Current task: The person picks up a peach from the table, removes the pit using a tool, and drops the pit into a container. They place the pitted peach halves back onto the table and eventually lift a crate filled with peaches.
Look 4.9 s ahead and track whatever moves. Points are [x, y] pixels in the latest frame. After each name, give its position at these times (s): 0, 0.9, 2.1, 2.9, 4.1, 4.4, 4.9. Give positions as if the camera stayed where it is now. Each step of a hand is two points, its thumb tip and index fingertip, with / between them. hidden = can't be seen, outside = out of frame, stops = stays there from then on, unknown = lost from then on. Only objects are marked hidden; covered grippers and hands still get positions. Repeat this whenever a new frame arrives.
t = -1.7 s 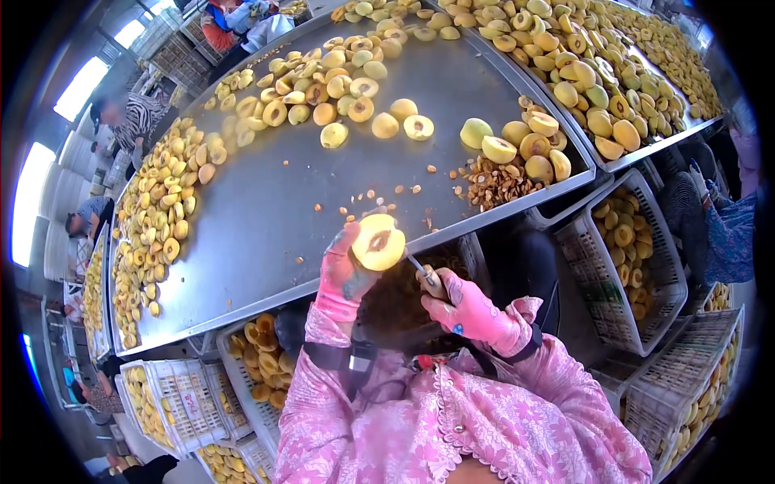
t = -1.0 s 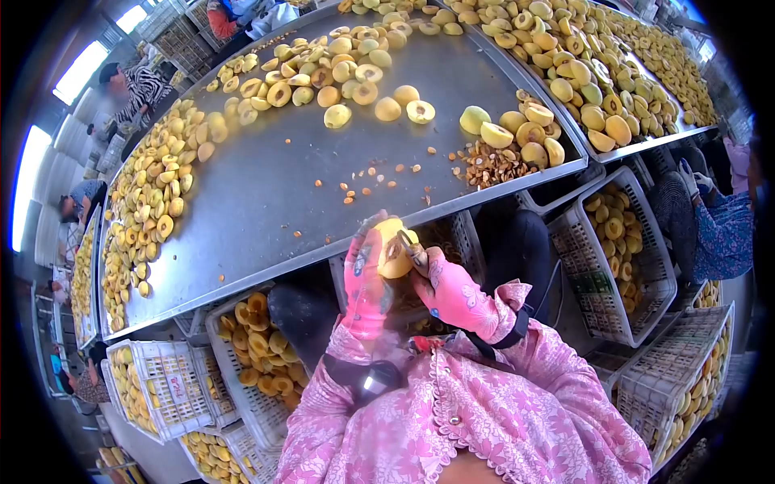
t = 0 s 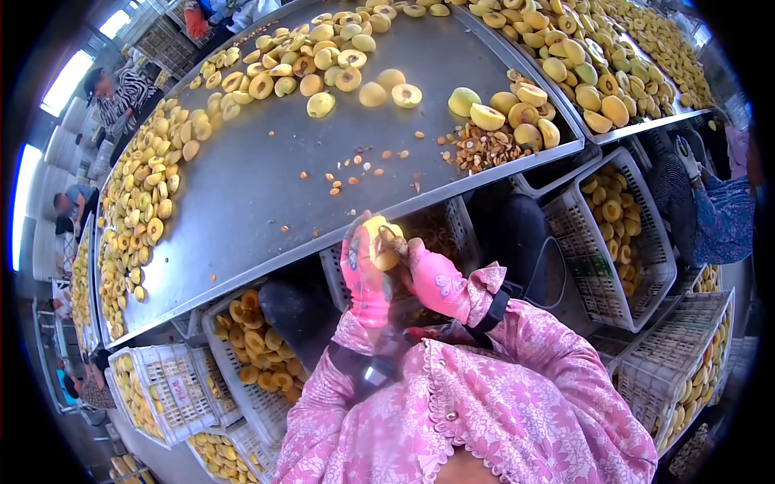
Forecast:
pitting tool with metal loop: [398, 246] [387, 259] [381, 266] [387, 282] [383, 288] stops
yellow peach half: [381, 243] [374, 255] [367, 260] [380, 276] [380, 270] stops
left hand: [359, 229]/[367, 214] [358, 237]/[364, 230] [354, 245]/[353, 242] [375, 259]/[378, 253] [370, 258]/[376, 245] [371, 258]/[377, 245] [369, 254]/[367, 245]
right hand: [401, 266]/[409, 260] [394, 264]/[396, 284] [387, 276]/[392, 278] [402, 302]/[407, 302] [384, 307]/[393, 309] [381, 307]/[391, 309] [372, 305]/[380, 307]

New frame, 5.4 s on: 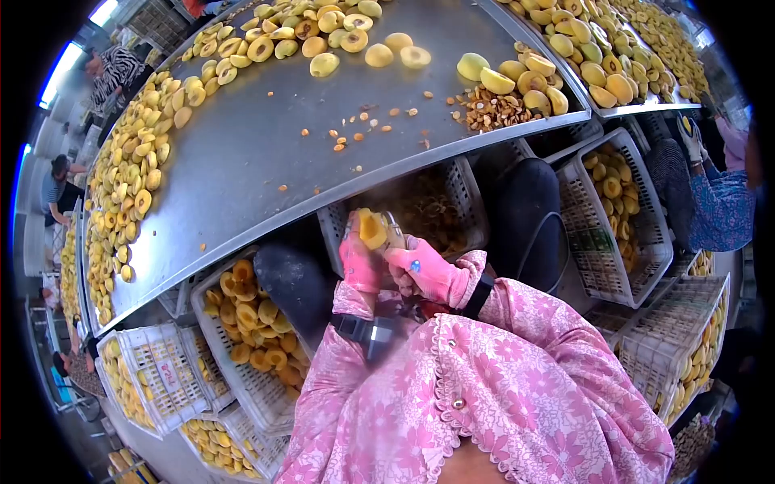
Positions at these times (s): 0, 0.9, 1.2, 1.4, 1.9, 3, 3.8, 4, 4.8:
pitting tool with metal loop: [396, 238] [492, 141] outside [451, 16] outside [373, 83] [409, 130] [408, 142] [411, 214]
yellow peach half: hidden hidden hidden hidden hidden [306, 77] [372, 162] [387, 188] [367, 200]
bunch of yellow peach halves: [366, 42] [366, 42] [366, 42] [366, 42] [366, 43] [368, 128] [360, 127] stops
left hand: [359, 218]/[370, 216] [212, 260]/[205, 223] [280, 42]/[270, 26] [329, 31]/[313, 19] [343, 3]/outside [307, 72]/[308, 74] [348, 153]/[369, 142] [387, 186]/[390, 165] [337, 188]/[356, 177]
right hand: [387, 255]/[392, 255] [496, 168]/[494, 165] [481, 17]/[487, 20] [447, 26]/[446, 27] [376, 2]/outside [386, 100]/[372, 80] [392, 152]/[391, 138] [398, 165]/[395, 150] [411, 238]/[409, 221]

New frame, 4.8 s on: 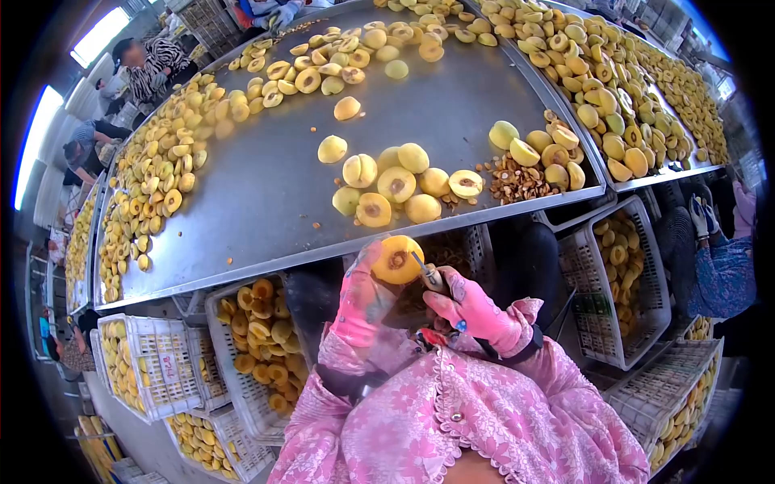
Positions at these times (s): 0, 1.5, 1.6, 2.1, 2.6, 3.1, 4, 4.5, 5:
pitting tool with metal loop: [431, 277] [422, 272] [419, 275] [414, 283] [417, 282] [422, 286] [410, 293] [370, 306] [257, 321]
yellow peach half: [396, 260] [411, 263] [409, 264] [404, 269] [412, 260] [419, 263] [237, 370] hidden hidden
left hand: [372, 246]/[389, 237] [399, 243]/[401, 242] [401, 242]/[402, 244] [399, 248]/[399, 249] [403, 240]/[408, 239] [408, 241]/[413, 240] [243, 363]/[234, 362] [269, 307]/[261, 297] [277, 426]/[258, 428]
right hand: [428, 298]/[428, 282] [420, 310]/[429, 286] [418, 308]/[428, 288] [414, 300]/[418, 298] [414, 298]/[425, 298] [418, 304]/[429, 305] [411, 314]/[415, 306] [369, 323]/[372, 314] [267, 330]/[264, 324]

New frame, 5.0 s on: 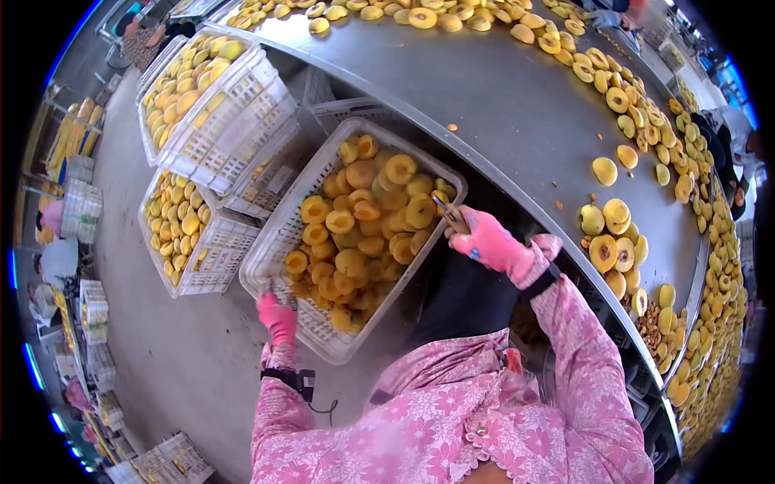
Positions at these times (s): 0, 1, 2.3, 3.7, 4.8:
pitting tool with metal loop: [452, 217] [409, 145] [416, 158] [611, 335] [642, 327]
white plastic crate of pitted peach halves: [354, 236] [335, 234] [344, 241] [351, 245] [352, 254]
left hand: [294, 297]/[272, 281] [271, 299]/[266, 303] [268, 294]/[263, 297] [269, 294]/[264, 295] [311, 252]/[298, 238]
right hand: [456, 237]/[452, 225] [405, 160]/[410, 155] [416, 169]/[421, 158] [601, 330]/[605, 320] [636, 320]/[637, 312]

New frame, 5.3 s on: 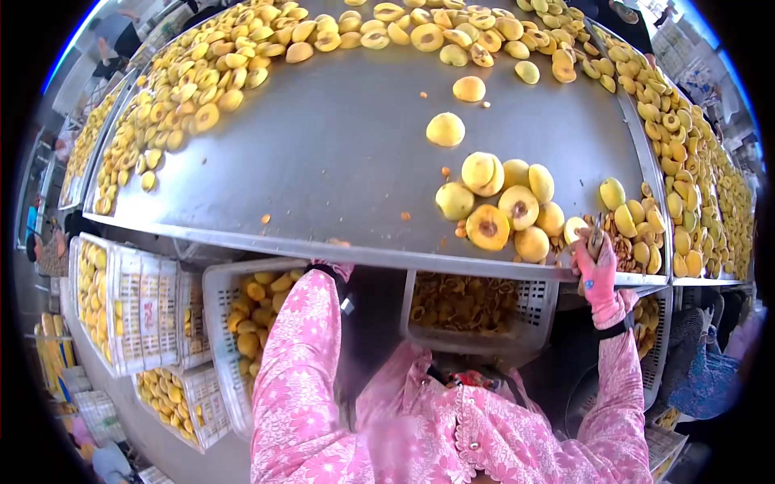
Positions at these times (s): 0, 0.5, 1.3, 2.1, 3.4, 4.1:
pitting tool with metal loop: [595, 243] [598, 252] [594, 248] [595, 245] [617, 314] [605, 358]
yellow peach half: hidden hidden hidden [282, 280] [591, 315] [584, 357]
left hand: [372, 247]/[359, 242] [387, 205]/[378, 204] [382, 217]/[376, 213] [284, 280]/[282, 270] [587, 310]/[581, 280] [595, 326]/[599, 316]
right hand: [579, 245]/[581, 232] [581, 257]/[584, 239] [578, 254]/[581, 234] [586, 248]/[594, 235] [594, 343]/[605, 299] [610, 367]/[606, 344]

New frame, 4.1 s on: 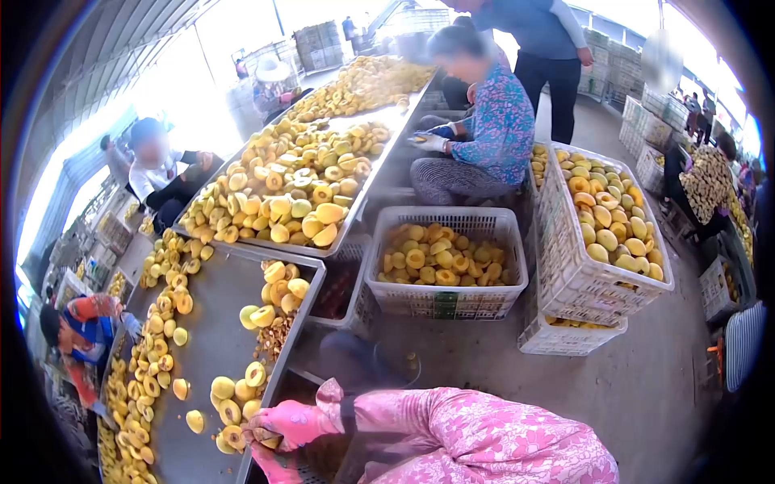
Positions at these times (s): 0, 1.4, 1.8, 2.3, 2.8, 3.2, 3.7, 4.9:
pitting tool with metal loop: [257, 432] [311, 308] [308, 318] [289, 371] [288, 410] [290, 412] [292, 428] [296, 438]
yellow peach half: [266, 438] [299, 326] [295, 337] [276, 386] [250, 441] [247, 439] [253, 440] [276, 439]
left hand: [248, 426]/[261, 409] [267, 297]/[251, 280] [268, 325]/[270, 322] [271, 386]/[279, 378] [256, 429]/[240, 425] [255, 436]/[242, 431] [261, 439]/[252, 429] [266, 432]/[265, 426]
right hand: [262, 430]/[254, 425] [312, 312]/[295, 320] [307, 329]/[292, 326] [284, 390]/[272, 370] [288, 423]/[289, 420] [293, 429]/[295, 422] [297, 441]/[303, 430] [310, 448]/[305, 439]

